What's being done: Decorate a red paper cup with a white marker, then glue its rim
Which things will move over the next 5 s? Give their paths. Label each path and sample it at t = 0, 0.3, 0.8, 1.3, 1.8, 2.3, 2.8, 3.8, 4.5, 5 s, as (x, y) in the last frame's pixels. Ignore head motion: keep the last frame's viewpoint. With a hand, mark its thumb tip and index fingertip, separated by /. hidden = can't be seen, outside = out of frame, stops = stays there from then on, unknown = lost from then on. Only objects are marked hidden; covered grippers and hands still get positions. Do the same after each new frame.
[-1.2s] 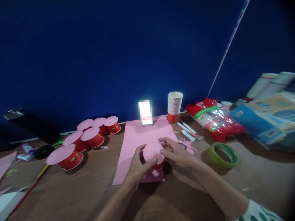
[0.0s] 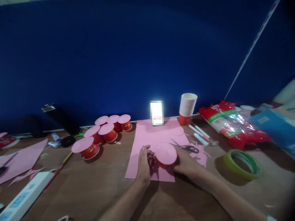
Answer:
red paper cup with pink disc top: (165, 156) (167, 140) (129, 133) (121, 133) stops
pink paper sheet: (151, 158) (151, 158) (151, 158) (151, 158) (151, 158) (151, 158) (151, 158) (151, 158) (153, 166) (153, 165)
left hand: (144, 145)/(149, 147) (151, 151)/(153, 158) (180, 186)/(181, 183) unknown
right hand: (171, 167)/(164, 146) (167, 149)/(167, 133) (131, 141)/(131, 127) (123, 140)/(123, 129) (122, 140)/(122, 127) (122, 141)/(124, 127) (147, 151)/(144, 147) (170, 166)/(170, 169) (186, 151)/(186, 152) (187, 150)/(185, 150)

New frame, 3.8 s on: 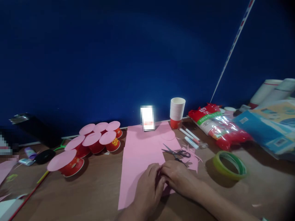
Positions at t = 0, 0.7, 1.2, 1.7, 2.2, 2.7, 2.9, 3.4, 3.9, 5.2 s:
white and blue glue stick: (191, 142) (191, 142) (191, 142) (192, 141) (158, 169) (158, 170) (159, 170) (160, 171) (161, 170) (177, 149)
clear glue stick cap: (203, 145) (203, 145) (203, 145) (203, 145) (203, 145) (191, 148) (185, 149) (167, 154) (166, 162) (177, 141)
left hand: (163, 176)/(164, 169) (167, 190)/(166, 173) (167, 189)/(165, 172) (166, 187)/(165, 172) (161, 175)/(162, 164) (162, 173)/(163, 169) (162, 173)/(164, 169) (163, 174)/(165, 171) (163, 175)/(166, 171) (165, 176)/(165, 167)
right hand: (163, 175)/(163, 177) (179, 157)/(179, 157) (179, 156)/(177, 156) (194, 142)/(195, 142) (164, 176)/(160, 167) (205, 144)/(200, 145) (207, 144)/(202, 145) (167, 155)/(165, 151) (165, 163)/(162, 157) (177, 141)/(172, 137)

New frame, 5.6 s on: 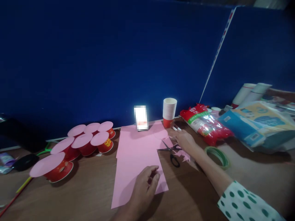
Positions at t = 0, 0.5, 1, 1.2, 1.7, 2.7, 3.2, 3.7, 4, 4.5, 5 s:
white and blue glue stick: (173, 143) (179, 137) stops
clear glue stick cap: (176, 139) (185, 138) stops
black-handled scissors: (171, 152) (170, 151) (171, 152) (173, 146) (174, 161) (174, 164) stops
right hand: (177, 136)/(171, 134) (174, 158)/(172, 156) (180, 157)/(177, 156) (179, 152)/(178, 152) (182, 165)/(181, 166) (176, 144)/(171, 139) (184, 150)/(180, 145) (177, 150)/(175, 144) (183, 153)/(179, 152) (189, 161)/(178, 154) (190, 152)/(184, 154)

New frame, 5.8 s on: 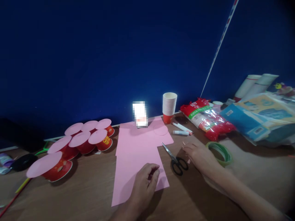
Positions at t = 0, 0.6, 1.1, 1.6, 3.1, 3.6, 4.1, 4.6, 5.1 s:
pink paper sheet: (139, 172) (139, 172) (139, 172) (139, 172) (139, 172) (139, 172) (139, 172) (146, 172) (147, 173)
pile of pink paper scraps: (189, 153) (189, 155) (191, 158) (192, 161) (195, 157) stops
left hand: (158, 170)/(161, 169) (158, 170)/(161, 169) (158, 169)/(161, 170) (158, 169)/(161, 170) (162, 181)/(166, 181) (164, 181)/(167, 181) (164, 181)/(167, 182) (159, 179)/(158, 165) (160, 181)/(160, 168)
right hand: (188, 151)/(182, 150) (194, 156)/(185, 154) (187, 153)/(181, 150) (187, 152)/(181, 150) (160, 168)/(154, 164) (162, 167)/(156, 166) (162, 165)/(161, 169) (165, 169)/(166, 171) (164, 160)/(164, 163)

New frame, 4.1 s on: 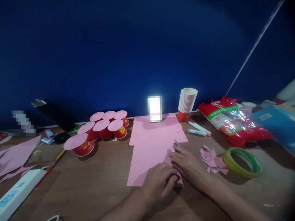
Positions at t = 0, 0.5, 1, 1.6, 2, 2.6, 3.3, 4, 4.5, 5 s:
red paper cup with gold print: hidden hidden hidden (186, 97) (187, 96) (188, 97) (191, 89) (178, 121) (173, 137) (159, 150)
left hand: (175, 176)/(178, 178) (169, 175)/(170, 160) (170, 177)/(171, 163) (171, 177)/(171, 164) (172, 178)/(171, 166) (172, 178)/(171, 167) (172, 178)/(171, 167) (164, 170)/(165, 159) (162, 159)/(157, 145) (156, 151)/(156, 152)
right hand: (173, 161)/(172, 165) (176, 166)/(177, 168) (177, 157)/(176, 159) (188, 98)/(185, 95) (186, 98)/(189, 99) (184, 96)/(190, 95) (186, 89)/(191, 85) (184, 129)/(185, 134) (180, 139)/(176, 135) (162, 165)/(156, 154)

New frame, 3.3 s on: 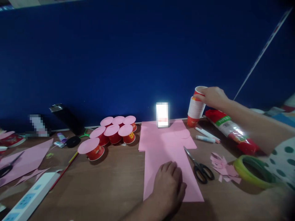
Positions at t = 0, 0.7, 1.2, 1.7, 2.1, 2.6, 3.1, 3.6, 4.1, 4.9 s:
pink paper sheet: (170, 171) (164, 168) (161, 164) stops
red paper cup with gold print: (199, 96) (190, 128) (184, 143) (171, 156) (173, 157) (175, 155) (163, 151) (164, 152) (164, 152) (168, 157)
left hand: (184, 185)/(182, 174) (175, 177)/(175, 165) (174, 165)/(168, 151) (168, 157)/(167, 157) (166, 155)/(170, 152) (168, 156)/(170, 153) (157, 151)/(166, 152) (156, 151)/(163, 150) (157, 151)/(164, 149) (168, 158)/(159, 146)
right hand: (194, 96)/(198, 92) (196, 135)/(198, 141) (191, 145)/(186, 141) (175, 171)/(168, 160) (174, 175)/(169, 172) (177, 167)/(169, 161) (178, 170)/(175, 170) (200, 143)/(198, 137) (202, 136)/(205, 135) (202, 136)/(210, 137)

